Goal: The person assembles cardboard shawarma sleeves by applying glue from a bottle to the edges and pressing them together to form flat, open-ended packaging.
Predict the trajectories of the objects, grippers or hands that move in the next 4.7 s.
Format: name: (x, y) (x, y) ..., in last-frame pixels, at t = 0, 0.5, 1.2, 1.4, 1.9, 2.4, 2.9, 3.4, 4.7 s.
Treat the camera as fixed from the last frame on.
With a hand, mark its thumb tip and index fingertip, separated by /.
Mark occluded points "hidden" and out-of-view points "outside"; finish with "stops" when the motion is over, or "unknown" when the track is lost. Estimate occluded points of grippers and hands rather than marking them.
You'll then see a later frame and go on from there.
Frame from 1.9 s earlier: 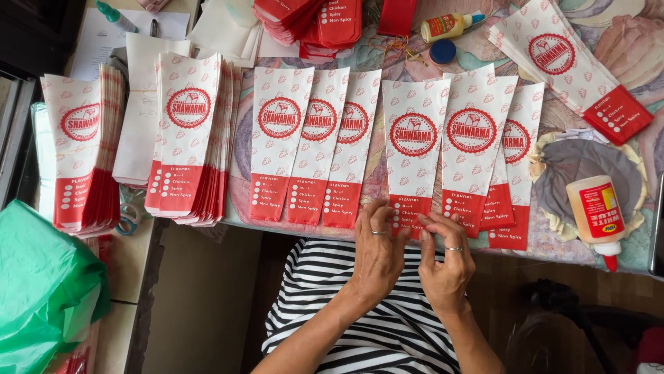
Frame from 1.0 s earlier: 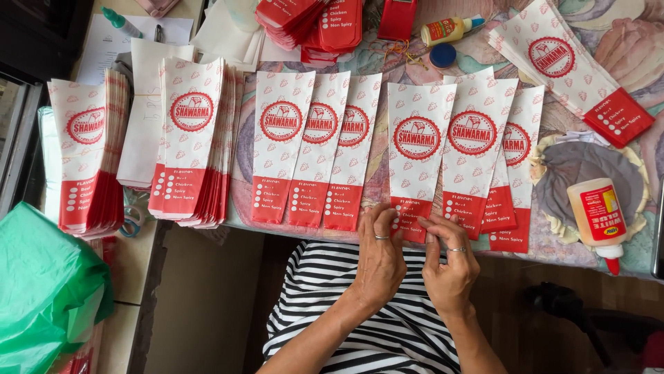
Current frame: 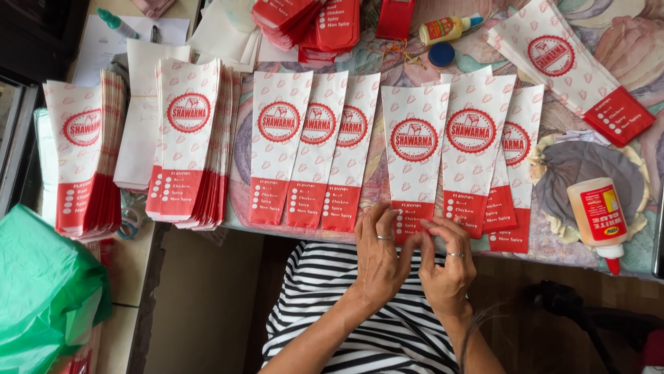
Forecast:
red and white shawarma sleeve: (414, 159) (411, 162) (405, 164) (431, 159) (424, 161) stops
red and white shawarma sleeve: (349, 151) (349, 151) (348, 152) (371, 153) (380, 151) (383, 158) stops
left hand: (415, 232)/(395, 212) (415, 229)/(394, 210) (371, 215)/(369, 192) (398, 222)/(393, 192) (368, 241)/(376, 220) (361, 244)/(367, 236) (367, 234)/(364, 227) (383, 229)/(365, 217) (367, 226)/(355, 211)
right hand: (427, 233)/(430, 229) (429, 233)/(429, 231) (417, 236)/(409, 230) (432, 229)/(425, 219) (382, 244)/(384, 226) (390, 244)/(390, 236) (391, 237)/(394, 237) (390, 232)/(395, 233) (379, 229)/(395, 224)

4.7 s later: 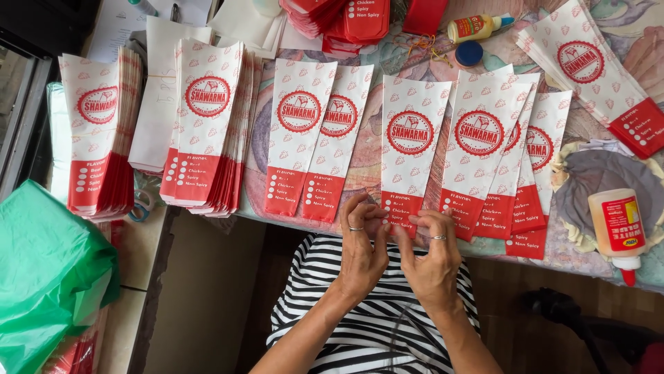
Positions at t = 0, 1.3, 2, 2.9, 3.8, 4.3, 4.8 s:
red and white shawarma sleeve: (408, 154) (407, 159) (445, 159) stops
red and white shawarma sleeve: (332, 141) (332, 141) (412, 150) (395, 152) stops
left hand: (384, 223)/(375, 208) (367, 225)/(377, 216) (435, 249)/(414, 207) (364, 235)/(375, 230) (377, 225)/(372, 223) (373, 221)/(369, 214) (395, 227)/(367, 203)
right hand: (397, 226)/(414, 222) (416, 233)/(417, 224) (449, 230)/(445, 212) (394, 241)/(396, 231) (393, 228)/(403, 233) (387, 225)/(400, 227) (405, 226)/(404, 223)

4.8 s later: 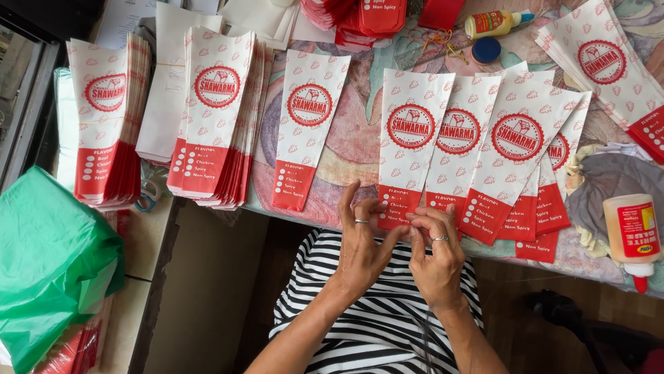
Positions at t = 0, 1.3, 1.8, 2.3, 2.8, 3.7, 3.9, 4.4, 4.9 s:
red and white shawarma sleeve: (408, 150) (407, 150) (428, 154) (466, 156) stops
red and white shawarma sleeve: (304, 130) (304, 130) (356, 140) (394, 146) stops
left hand: (404, 226)/(377, 200) (356, 224)/(370, 200) (383, 213)/(377, 198) (377, 233)/(380, 205) (369, 235)/(372, 226) (374, 223)/(372, 211) (367, 220)/(371, 207) (371, 215)/(364, 201) (366, 215)/(367, 201)
right hand: (415, 226)/(414, 223) (408, 226)/(413, 223) (441, 228)/(435, 219) (393, 235)/(396, 218) (392, 236)/(393, 228) (384, 219)/(397, 214) (399, 222)/(399, 219) stops

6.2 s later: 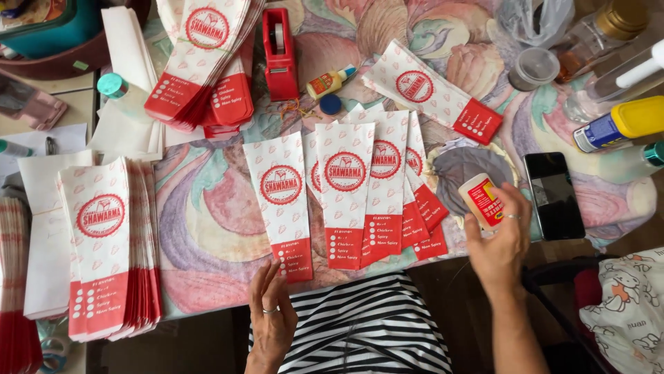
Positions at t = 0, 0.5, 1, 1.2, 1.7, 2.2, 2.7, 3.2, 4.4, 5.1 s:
bunch of shawarma sleeves: (412, 187) (412, 187) (412, 187) (412, 187) (412, 187) (412, 187) (410, 178) (359, 197) (348, 201) (343, 200)
white glue bottle with red cap: (486, 204) (521, 184) (520, 186) stops
left hand: (280, 286)/(283, 276) (413, 230)/(407, 209) (462, 190)/(455, 185) (459, 196)/(446, 186) (454, 195)/(448, 182) (440, 187)/(448, 187) (309, 200)/(294, 210) (313, 224)/(281, 211) (319, 232)/(292, 213) (318, 223)/(302, 212)
right hand: (472, 215)/(494, 190) (501, 195)/(529, 170) (470, 216)/(473, 198) (476, 221)/(477, 205) (456, 208)/(464, 195) (482, 220)/(480, 216) (397, 181)/(422, 146) (368, 190)/(393, 158) (385, 195)/(397, 156) (362, 206)/(379, 178)

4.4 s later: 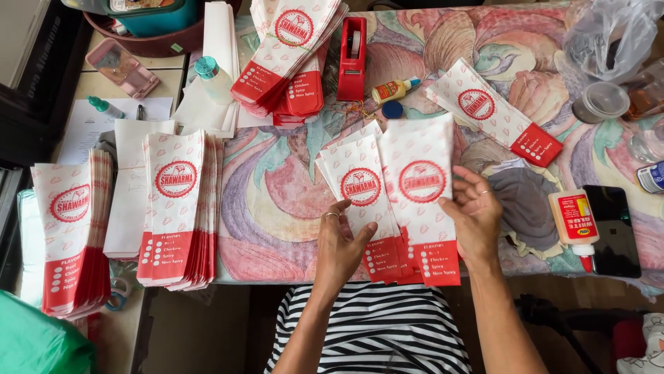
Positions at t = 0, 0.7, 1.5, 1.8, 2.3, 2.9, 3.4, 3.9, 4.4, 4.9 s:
bunch of shawarma sleeves: (399, 205) (390, 202) (383, 201) (384, 206) (383, 196) (349, 222) (354, 221) (368, 231) (379, 230) (392, 221)
left hand: (374, 227)/(347, 206) (375, 218)/(356, 207) (376, 219)/(354, 206) (375, 218)/(353, 205) (369, 216)/(350, 205) (347, 219)/(333, 205) (376, 233)/(356, 218) (329, 243)/(318, 201) (340, 247)/(320, 205) (336, 235)/(322, 201)
right hand: (438, 204)/(457, 168) (413, 211)/(434, 187) (413, 215)/(432, 190) (401, 219)/(428, 197) (413, 229)/(411, 193) (428, 244)/(428, 240) (406, 249)/(428, 219) (429, 241)/(452, 208) (466, 253)/(472, 229) (473, 238)/(473, 237)

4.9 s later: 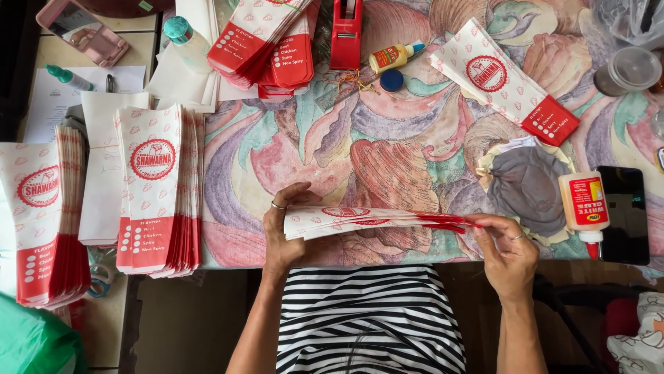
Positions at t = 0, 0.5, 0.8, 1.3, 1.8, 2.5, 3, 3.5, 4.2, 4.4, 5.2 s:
bunch of shawarma sleeves: (379, 220) (381, 220) (379, 221) (375, 221) (374, 220) (373, 219) (374, 219) (374, 219) (374, 216) (376, 213) (372, 236)
left hand: (325, 221)/(309, 184) (319, 223)/(311, 184) (321, 225)/(311, 186) (329, 231)/(311, 186) (328, 230)/(310, 187) (319, 223)/(312, 186) (319, 223)/(311, 186) (329, 230)/(311, 186) (323, 218)/(313, 189) (323, 220)/(307, 189) (316, 227)/(310, 206)
right hand: (472, 224)/(473, 223) (465, 227)/(472, 219) (457, 226)/(469, 215) (457, 223)/(460, 219) (458, 232)/(465, 229) (455, 233)/(463, 231) (452, 230)/(467, 220) (464, 224)/(467, 221) (439, 231)/(449, 223) (439, 233)/(452, 219) (449, 252)/(455, 249)

